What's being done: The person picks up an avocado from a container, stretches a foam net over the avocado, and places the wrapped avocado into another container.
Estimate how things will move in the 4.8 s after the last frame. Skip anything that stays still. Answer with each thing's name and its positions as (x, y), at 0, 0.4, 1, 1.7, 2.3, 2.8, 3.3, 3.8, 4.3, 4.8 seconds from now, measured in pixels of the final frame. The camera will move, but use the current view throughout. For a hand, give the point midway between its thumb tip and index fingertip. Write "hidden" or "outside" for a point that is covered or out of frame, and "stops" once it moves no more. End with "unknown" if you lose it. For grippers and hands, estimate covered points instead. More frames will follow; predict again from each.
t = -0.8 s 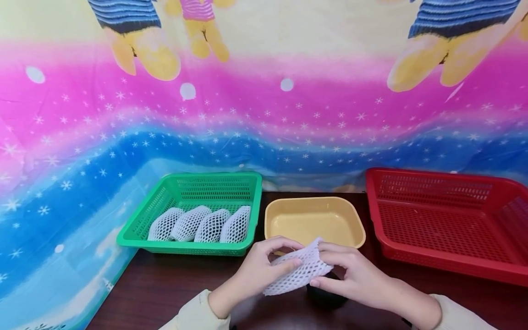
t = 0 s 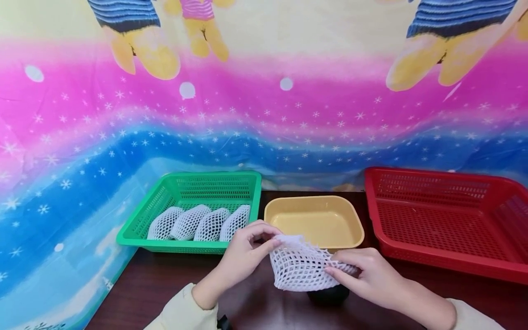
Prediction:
white foam net sleeve: (304, 266) (298, 261) (297, 271) (296, 269) (294, 264) (282, 259) (265, 261) (264, 266) (265, 268) (268, 270)
left hand: (286, 241) (297, 246) (291, 265) (290, 264) (305, 269) (293, 268) (274, 271) (270, 276) (270, 278) (273, 281)
right hand: (329, 275) (320, 272) (324, 276) (329, 274) (317, 267) (316, 259) (333, 272) (324, 291) (321, 289) (323, 286)

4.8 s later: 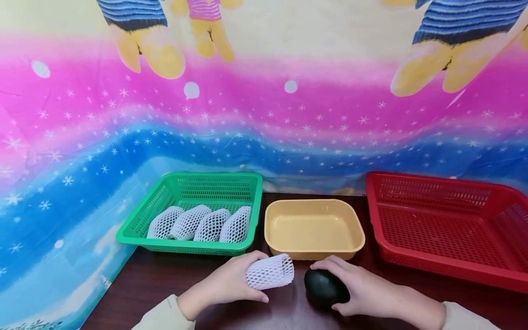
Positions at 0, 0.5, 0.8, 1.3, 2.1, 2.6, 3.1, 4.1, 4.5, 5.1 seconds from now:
white foam net sleeve: (268, 272) (274, 274) (280, 274) (285, 272) (291, 268) (296, 271) (296, 275) (301, 265) (304, 272) (302, 271)
dark green avocado: (327, 288) (327, 272) (325, 272) (324, 274) (318, 272) (311, 273) (304, 275) (305, 265) (298, 271) (294, 270)
left hand: (272, 283) (278, 282) (283, 281) (290, 275) (303, 270) (309, 272) (307, 278) (298, 262) (305, 271) (303, 270)
right hand: (323, 289) (323, 274) (322, 274) (321, 277) (323, 274) (321, 277) (313, 279) (330, 268) (327, 275) (325, 277)

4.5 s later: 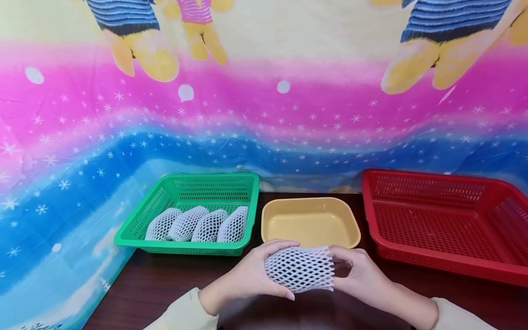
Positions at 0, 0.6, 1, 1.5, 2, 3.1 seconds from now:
white foam net sleeve: (299, 270) (298, 268) (297, 270) (289, 262) (264, 231) hidden
dark green avocado: (292, 269) (289, 268) (290, 269) (282, 262) (258, 234) hidden
left hand: (301, 268) (298, 268) (298, 271) (289, 263) (265, 234) unknown
right hand: (322, 272) (321, 274) (318, 276) (316, 266) (321, 258) unknown

